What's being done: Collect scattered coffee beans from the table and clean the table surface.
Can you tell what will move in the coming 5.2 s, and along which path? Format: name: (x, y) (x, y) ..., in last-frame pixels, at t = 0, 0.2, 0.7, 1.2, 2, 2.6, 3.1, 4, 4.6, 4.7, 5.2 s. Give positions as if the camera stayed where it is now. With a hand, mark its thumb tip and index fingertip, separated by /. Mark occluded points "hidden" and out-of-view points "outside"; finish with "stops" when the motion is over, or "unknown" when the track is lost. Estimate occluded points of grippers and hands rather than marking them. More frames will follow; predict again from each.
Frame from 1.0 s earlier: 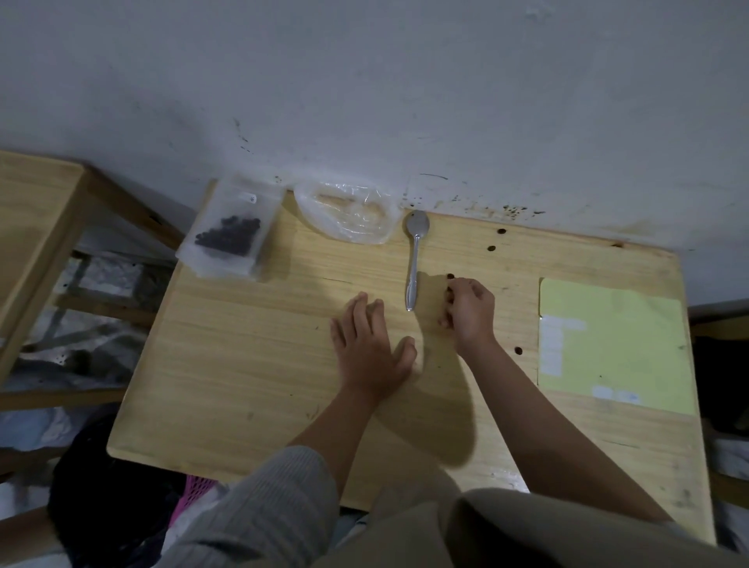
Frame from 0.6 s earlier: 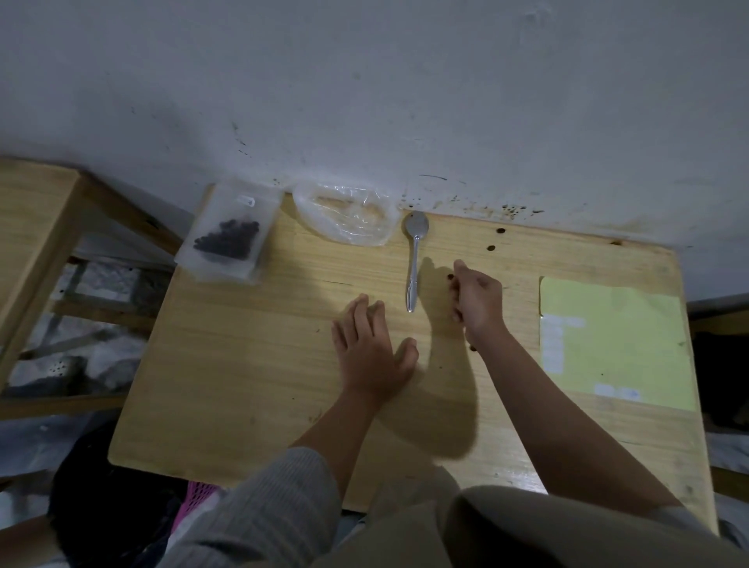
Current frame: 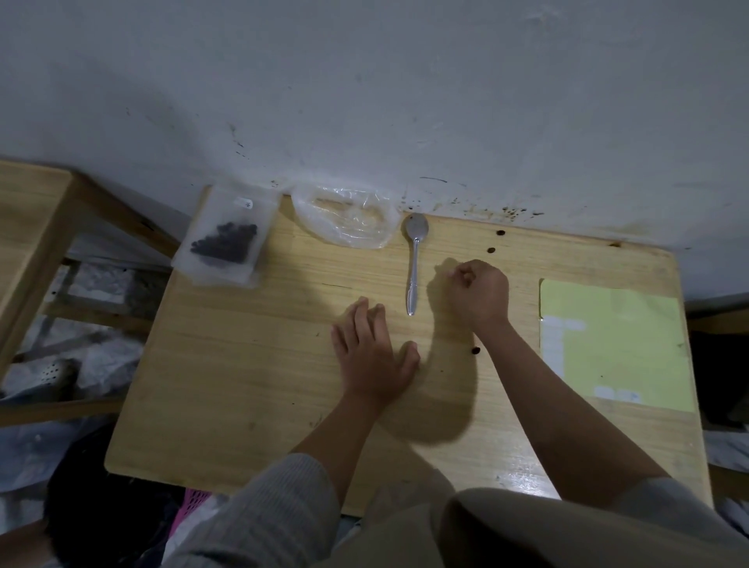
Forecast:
left hand: (411, 347)/(378, 314) (410, 348)/(379, 315) (460, 368)/(445, 325) (462, 367)/(445, 315) (449, 385)/(440, 328) (449, 385)/(440, 327) (451, 384)/(441, 326) (451, 385)/(441, 326) (451, 383)/(441, 326) (451, 384)/(443, 326) (454, 384)/(436, 337)
right hand: (458, 268)/(456, 275) (510, 283)/(497, 299) (478, 303)/(487, 305) (508, 315)/(506, 326) (506, 360)/(493, 339) (471, 348)/(477, 343) (529, 373)/(512, 381) (520, 343)/(522, 345) (519, 338)/(517, 350) (513, 337)/(511, 346) (514, 294)/(505, 317)

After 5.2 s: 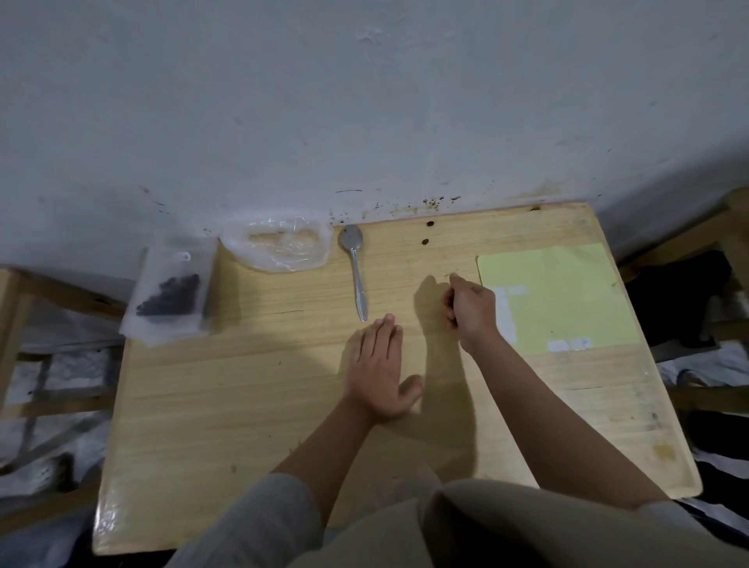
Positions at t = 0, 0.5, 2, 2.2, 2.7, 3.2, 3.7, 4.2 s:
clear plastic bag: (276, 242) (276, 242) (276, 242) (276, 242) (276, 242) (276, 242) (314, 266) (582, 482)
left hand: (418, 376)/(395, 336) (432, 320)/(408, 277) (437, 315)/(410, 273) (438, 315)/(410, 275) (438, 314)/(409, 274) (312, 270)/(288, 240) (286, 273)/(274, 249) (548, 488)/(535, 418)
right hand: (452, 277)/(447, 301) (432, 235)/(441, 263) (437, 213)/(444, 244) (426, 222)/(432, 224) (438, 224)/(439, 235) (422, 276)/(424, 288) (394, 338)/(397, 378) (663, 534)/outside

